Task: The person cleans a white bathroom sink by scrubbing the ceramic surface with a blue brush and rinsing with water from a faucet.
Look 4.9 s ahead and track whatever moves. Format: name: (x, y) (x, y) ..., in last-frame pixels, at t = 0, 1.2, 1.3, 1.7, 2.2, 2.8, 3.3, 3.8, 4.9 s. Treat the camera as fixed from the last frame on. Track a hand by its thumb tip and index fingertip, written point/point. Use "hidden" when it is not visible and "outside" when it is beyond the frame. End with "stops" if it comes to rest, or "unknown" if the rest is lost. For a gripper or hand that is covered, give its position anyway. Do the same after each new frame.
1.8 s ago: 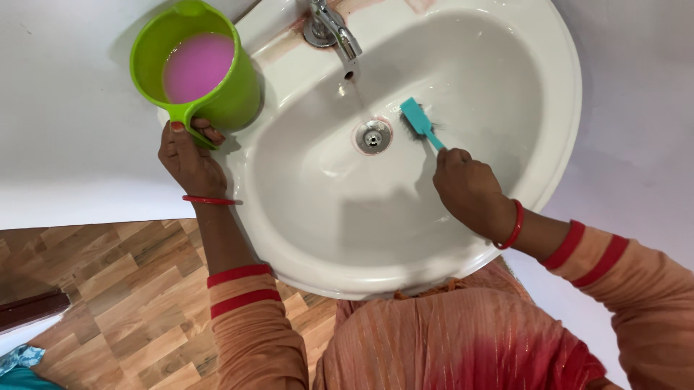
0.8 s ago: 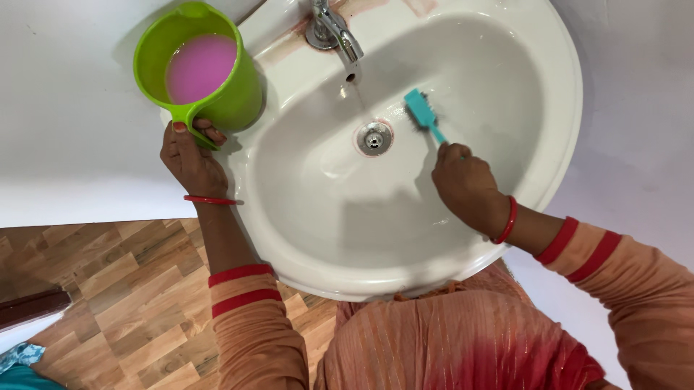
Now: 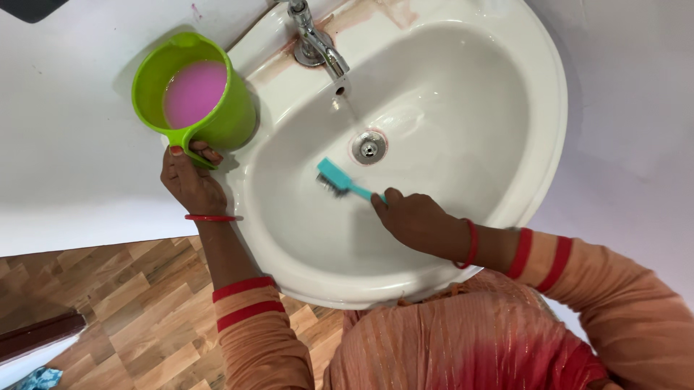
turquoise scrub brush: (352, 187) (376, 212) (382, 179) (358, 214) (340, 214) (333, 197) (350, 192) (373, 188) (400, 169)
left hand: (170, 147)/(197, 144) (174, 152)/(202, 151) (175, 152)/(203, 152) (177, 157)/(207, 157) (177, 155)/(206, 156) (173, 152)/(203, 151) (168, 150)/(196, 147) (168, 154)/(194, 149) (166, 156)/(197, 155)
right hand: (403, 208)/(385, 190) (432, 231)/(408, 212) (423, 210)/(409, 193) (410, 233)/(392, 218) (384, 236)/(365, 219) (383, 231)/(362, 211) (390, 225)/(381, 208) (418, 217)/(397, 197) (464, 195)/(431, 170)

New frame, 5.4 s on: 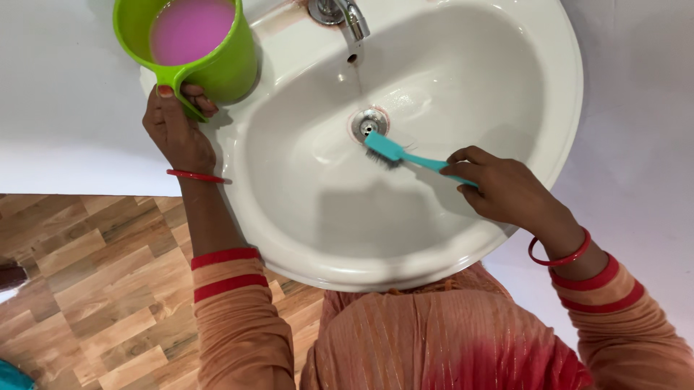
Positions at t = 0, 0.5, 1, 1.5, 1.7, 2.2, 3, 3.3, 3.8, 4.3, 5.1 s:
turquoise scrub brush: (408, 157) (385, 161) (420, 174) (422, 202) (432, 155) (448, 129) (422, 120) (416, 145) (457, 108) (448, 141) (410, 182)
left hand: (160, 87)/(190, 90) (157, 86)/(190, 90) (161, 87)/(193, 90) (166, 89)/(197, 94) (165, 88)/(197, 95) (162, 84)/(194, 90) (162, 78)/(191, 81) (160, 76)/(189, 80) (160, 78)/(188, 82) (160, 82)/(187, 83) (168, 94)/(200, 102)
right hand: (463, 190)/(448, 175) (429, 200)/(427, 186) (453, 206)/(446, 202) (455, 225)/(452, 223) (446, 198)/(446, 197) (455, 183)/(455, 179) (423, 187)/(419, 177) (423, 207)/(416, 202) (424, 183)/(424, 179) (430, 199)/(425, 194) (424, 219)/(422, 218)

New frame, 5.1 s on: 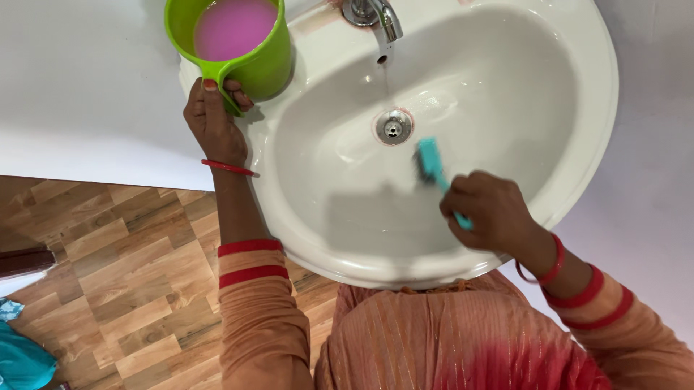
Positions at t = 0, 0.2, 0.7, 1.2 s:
turquoise scrub brush: (439, 178) (408, 206) (398, 172) (392, 156)
right hand: (451, 216)/(450, 216) (448, 242)/(446, 243) (436, 210)/(430, 214) (443, 202)/(422, 200)

